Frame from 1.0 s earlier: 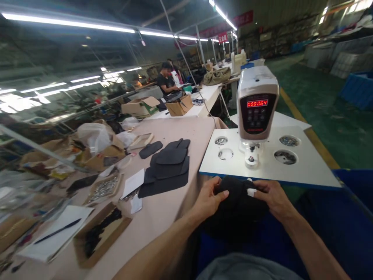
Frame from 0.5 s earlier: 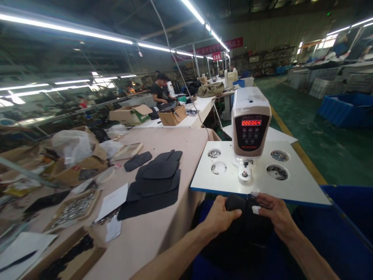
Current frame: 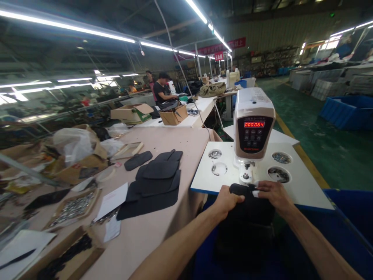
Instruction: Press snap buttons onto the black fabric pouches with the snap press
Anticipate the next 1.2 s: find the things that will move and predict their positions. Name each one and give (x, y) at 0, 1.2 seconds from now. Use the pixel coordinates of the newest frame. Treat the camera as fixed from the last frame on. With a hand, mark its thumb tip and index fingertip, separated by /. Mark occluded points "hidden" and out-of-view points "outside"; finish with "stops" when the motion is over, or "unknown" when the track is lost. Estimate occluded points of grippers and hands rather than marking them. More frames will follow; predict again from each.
black fabric pouch: (248, 216) (244, 206)
left hand: (246, 199)/(241, 195) (246, 175)/(239, 172)
right hand: (255, 194)/(254, 186) (251, 173)/(253, 172)

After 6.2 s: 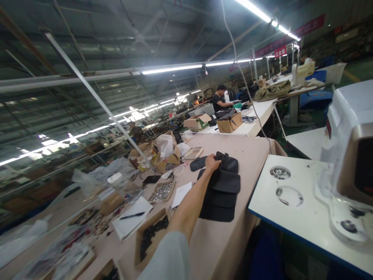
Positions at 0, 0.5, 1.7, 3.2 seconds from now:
black fabric pouch: (223, 177) (255, 240) outside (354, 262)
left hand: (222, 162)/(218, 157) (250, 213)/(243, 196) (361, 235)/(345, 224) (342, 210)/(327, 202)

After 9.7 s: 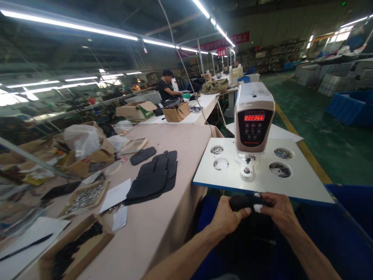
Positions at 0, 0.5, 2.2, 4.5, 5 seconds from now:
black fabric pouch: (248, 222) (246, 212) (247, 198) hidden hidden
black fabric pouch: (149, 179) (149, 179) (149, 179) (149, 179) (151, 187)
left hand: (251, 213)/(244, 208) (247, 191)/(243, 189) (245, 169)/(240, 169) (266, 213)/(261, 201) (152, 168)/(146, 167)
right hand: (256, 208)/(254, 200) (252, 190)/(251, 186) (258, 171)/(259, 165) unknown

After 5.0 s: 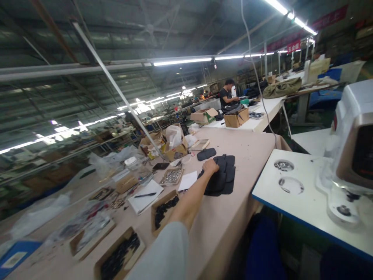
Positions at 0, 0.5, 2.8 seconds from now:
black fabric pouch: (216, 176) (226, 164) (342, 231)
left hand: (222, 160)/(217, 158) (231, 162)/(225, 164) (338, 194)/(324, 187)

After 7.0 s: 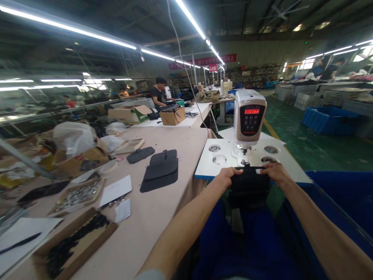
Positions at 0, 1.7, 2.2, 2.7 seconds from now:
black fabric pouch: (160, 171) (167, 172) (167, 171) (200, 165)
left hand: (246, 173)/(243, 173) (169, 161)/(159, 161) (161, 151)/(155, 153) (194, 158)/(190, 153)

